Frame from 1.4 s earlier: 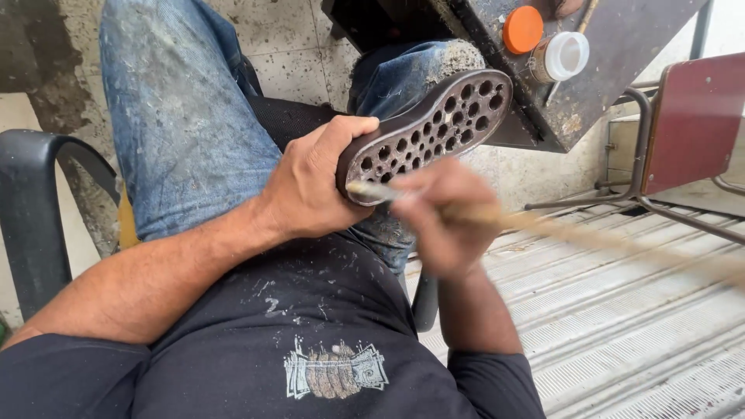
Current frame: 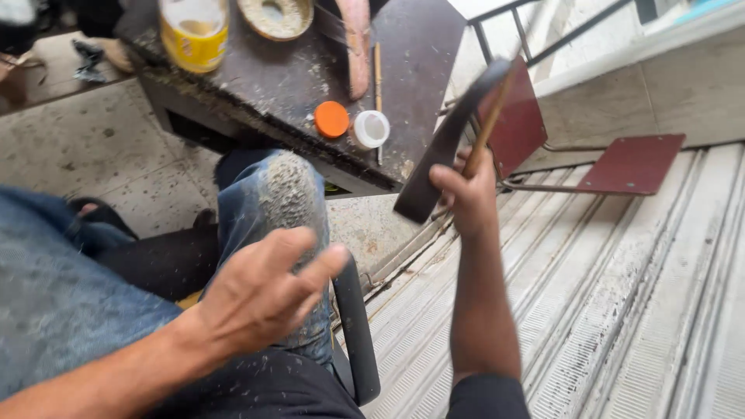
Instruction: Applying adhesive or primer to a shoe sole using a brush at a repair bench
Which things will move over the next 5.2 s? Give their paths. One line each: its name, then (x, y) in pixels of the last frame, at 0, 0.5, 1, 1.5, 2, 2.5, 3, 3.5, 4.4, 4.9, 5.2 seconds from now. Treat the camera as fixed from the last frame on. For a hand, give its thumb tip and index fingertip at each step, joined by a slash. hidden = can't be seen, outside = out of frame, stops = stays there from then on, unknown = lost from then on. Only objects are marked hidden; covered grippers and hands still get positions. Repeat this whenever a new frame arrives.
dark perforated shoe sole: (452, 137) (446, 35) (445, 9) (444, 57) stops
dark perforated shoe sole: hidden outside outside outside (385, 112) (279, 270) (254, 266) (261, 259) (260, 280) stops
long wooden-handled brush: (489, 121) (464, 6) outside outside (491, 157) (514, 210) (491, 222) (512, 183) (521, 158) (525, 150) (509, 127)
left hand: (310, 274)/(336, 253) (164, 295)/(143, 245) (159, 271)/(142, 245) (159, 261)/(142, 234) (316, 275)/(282, 163) (242, 308)/(283, 256) (200, 325)/(233, 258) (227, 339)/(223, 252) (258, 331)/(213, 269) (244, 337)/(206, 284) (247, 339)/(206, 284)
right hand: (433, 172)/(452, 153) (433, 45)/(478, 42) outside outside (411, 218)/(408, 173) (458, 198)/(427, 184) (409, 160)/(414, 158) (422, 140)/(427, 137) (421, 132)/(426, 130) (400, 140)/(412, 133) (393, 133)/(402, 124)

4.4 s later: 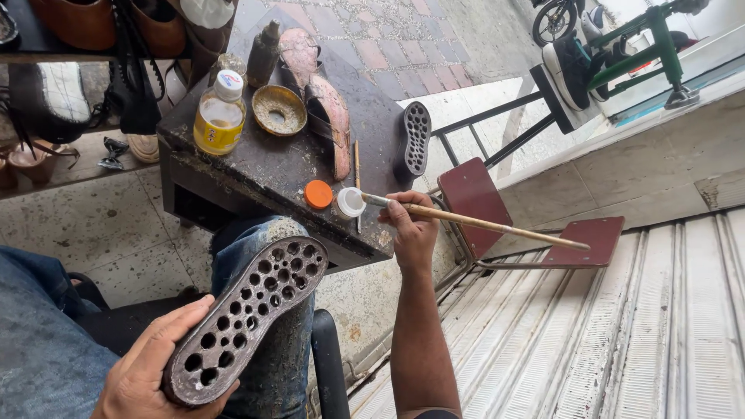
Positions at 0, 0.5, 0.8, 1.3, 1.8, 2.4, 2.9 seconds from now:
long wooden-handled brush: (471, 221) (473, 214) (460, 199) (453, 206) (454, 206) (431, 254) (396, 290)
left hand: (238, 370)/(207, 303) (223, 378)/(198, 317) (226, 381)/(198, 317) (230, 377)/(199, 313) (228, 377)/(198, 315) (227, 374)/(196, 312) (225, 369)/(191, 318)
right hand: (391, 203)/(395, 201) (375, 210)/(384, 203) (370, 206)/(376, 198) (373, 203)/(383, 200) (372, 204)/(382, 201) (412, 230)/(404, 239) (292, 271)/(304, 265)

